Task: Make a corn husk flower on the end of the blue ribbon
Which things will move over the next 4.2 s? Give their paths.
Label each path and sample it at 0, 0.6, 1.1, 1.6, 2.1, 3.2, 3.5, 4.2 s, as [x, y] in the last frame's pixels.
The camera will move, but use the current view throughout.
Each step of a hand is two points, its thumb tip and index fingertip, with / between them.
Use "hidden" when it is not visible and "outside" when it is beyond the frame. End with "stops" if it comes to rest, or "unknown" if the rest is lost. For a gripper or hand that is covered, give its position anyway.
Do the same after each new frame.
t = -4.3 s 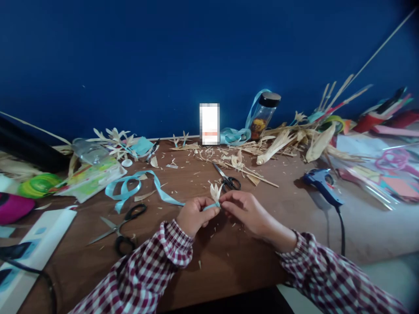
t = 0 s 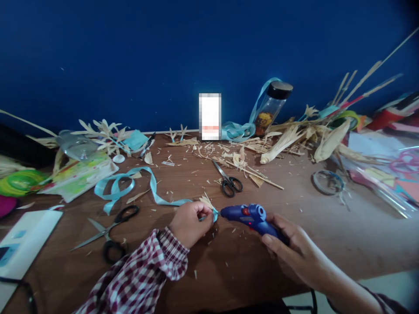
blue hot glue gun: [252, 218] [256, 218] [254, 217] [252, 218] [318, 200] [331, 189] stops
right hand: [263, 234]/[258, 225] [266, 235]/[262, 228] [266, 234]/[259, 225] [264, 234]/[258, 227] [330, 217]/[324, 206] [263, 205]/[254, 202] [222, 201]/[224, 215] [224, 215]/[221, 207]

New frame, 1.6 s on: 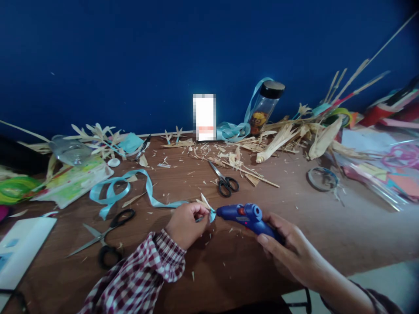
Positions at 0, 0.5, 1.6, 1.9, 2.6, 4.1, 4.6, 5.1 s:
corn husk flower: [205, 204] [205, 204] [209, 199] [210, 204] [211, 205] [219, 206] [217, 204] [216, 203]
blue hot glue gun: [247, 217] [311, 197] [325, 185] stops
left hand: [211, 217]/[210, 221] [210, 217]/[208, 223] [213, 212]/[213, 217] [214, 221]/[214, 223] [214, 221]/[215, 222] [212, 227]/[217, 227] [218, 223]/[215, 225] [213, 219]/[212, 222]
right hand: [259, 233]/[254, 226] [323, 213]/[317, 202] [258, 204]/[249, 201] [217, 202]/[219, 215] [219, 215]/[216, 208] [220, 218]/[219, 221] [218, 214]/[221, 216] [216, 214]/[218, 215]

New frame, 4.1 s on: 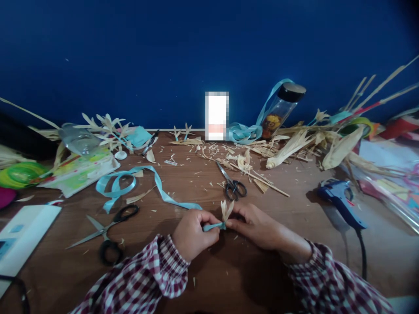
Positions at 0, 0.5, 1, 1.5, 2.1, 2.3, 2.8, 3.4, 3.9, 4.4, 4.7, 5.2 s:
left hand: [218, 232]/[222, 232] [224, 229]/[221, 231] [219, 224]/[218, 227] [220, 230]/[218, 232] [222, 228]/[220, 231] [221, 227]/[220, 230] [221, 225]/[220, 230] [219, 222]/[218, 229] [217, 222]/[218, 226] [221, 222]/[217, 225] [223, 222]/[218, 226] [223, 219]/[213, 224]
right hand: [227, 224]/[225, 227] [224, 219]/[228, 222] [222, 219]/[225, 220] [225, 223]/[226, 227] [226, 218]/[229, 224] [227, 219]/[231, 224] [226, 218]/[228, 222] [227, 217]/[227, 221] [224, 216]/[223, 216] [223, 218]/[223, 222] [223, 219]/[224, 224] [226, 219]/[227, 219]

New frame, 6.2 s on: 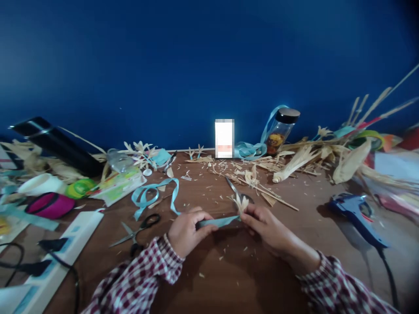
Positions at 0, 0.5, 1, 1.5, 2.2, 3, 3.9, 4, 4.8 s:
corn husk flower: [241, 205] [264, 188] [282, 177] [271, 201] [244, 207] [238, 212] [231, 207] stops
light blue ribbon: [175, 195] [176, 180] [183, 200] [167, 203] [167, 210] stops
left hand: [216, 224]/[213, 224] [130, 177]/[124, 176] [141, 192]/[136, 185] [271, 203]/[267, 220] [239, 223]/[236, 226] [237, 228]/[231, 229] [232, 222]/[231, 224] stops
right hand: [240, 214]/[243, 221] [258, 194]/[262, 201] [274, 183]/[277, 192] [270, 214]/[269, 218] [241, 220]/[240, 219] [235, 224]/[236, 226] [234, 214]/[232, 215] [234, 215]/[231, 218] [232, 218]/[234, 222]

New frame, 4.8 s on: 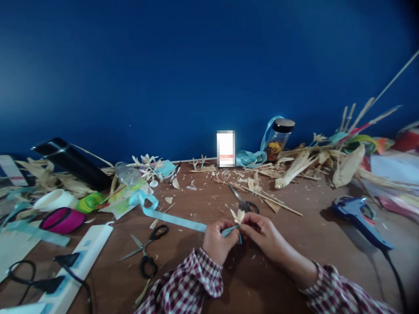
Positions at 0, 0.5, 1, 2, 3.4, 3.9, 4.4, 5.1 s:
corn husk flower: [238, 217] [238, 225] [241, 218] [240, 210] [257, 211] [259, 211] [273, 195] [254, 206]
light blue ribbon: [175, 221] [176, 219] [180, 223] [188, 201] [192, 196] [184, 195] [193, 201] [191, 203]
left hand: [239, 231]/[240, 232] [234, 229]/[235, 237] [239, 230]/[240, 239] [234, 224]/[236, 226] [237, 224]/[240, 227] [236, 224]/[236, 227] [169, 202]/[173, 199] [243, 215]/[247, 212]
right hand: [239, 226]/[241, 230] [241, 225]/[239, 229] [245, 224]/[244, 226] [244, 217]/[243, 220] [255, 215]/[255, 219] [255, 218]/[255, 217] [266, 201]/[267, 206] [251, 214]/[252, 219]

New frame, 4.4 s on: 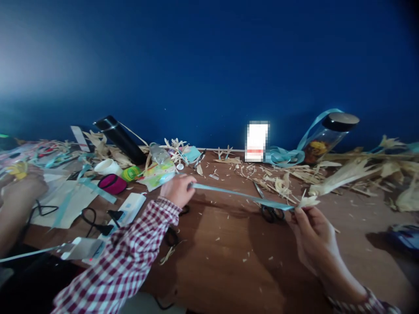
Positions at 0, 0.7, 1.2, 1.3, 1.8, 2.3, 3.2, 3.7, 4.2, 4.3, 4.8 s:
corn husk flower: [308, 202] [282, 209] [274, 210] [273, 211] [270, 214] [272, 214] [260, 209] [264, 212] [271, 211] stops
light blue ribbon: [216, 189] [214, 191] [213, 190] [213, 190] [214, 192] [216, 194] [212, 195] [213, 191] [213, 202] [215, 206] [210, 194]
left hand: [193, 185]/[196, 183] [267, 215]/[272, 212] [262, 220]/[259, 223] [263, 221]/[258, 225] [263, 224]/[261, 225] [269, 230]/[264, 230] [262, 224]/[257, 224] [260, 224]/[258, 225] [193, 200]/[197, 188] [202, 210]/[204, 194] [262, 244]/[264, 226]
right hand: [298, 207]/[297, 212] [277, 216]/[276, 221] [271, 219]/[271, 223] [270, 220]/[270, 224] [268, 223]/[265, 222] [270, 225]/[268, 228] [265, 221]/[262, 219] [264, 218]/[268, 223] [272, 220]/[276, 222] stops

